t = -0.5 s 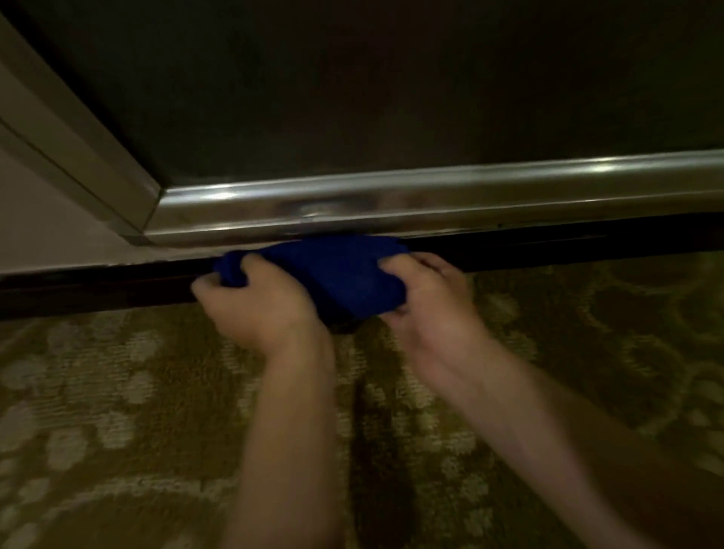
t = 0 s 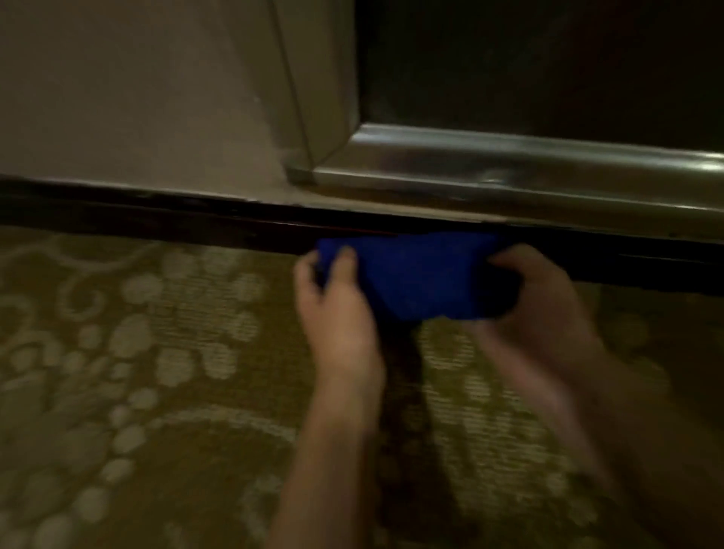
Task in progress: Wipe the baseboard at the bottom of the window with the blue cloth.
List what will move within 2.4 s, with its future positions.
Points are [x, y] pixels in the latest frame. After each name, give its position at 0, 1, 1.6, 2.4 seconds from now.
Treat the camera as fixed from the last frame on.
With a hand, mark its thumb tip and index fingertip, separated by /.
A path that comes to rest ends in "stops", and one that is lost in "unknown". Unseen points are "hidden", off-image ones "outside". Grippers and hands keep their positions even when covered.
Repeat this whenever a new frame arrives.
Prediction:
blue cloth: [416, 275] [410, 282] [452, 395] [447, 395]
left hand: [355, 253]/[345, 240] [353, 258]/[351, 242] [378, 369]/[367, 355] [378, 413]/[345, 376]
right hand: [484, 252]/[462, 235] [479, 272]/[464, 258] [519, 419]/[535, 405] [489, 404]/[525, 385]

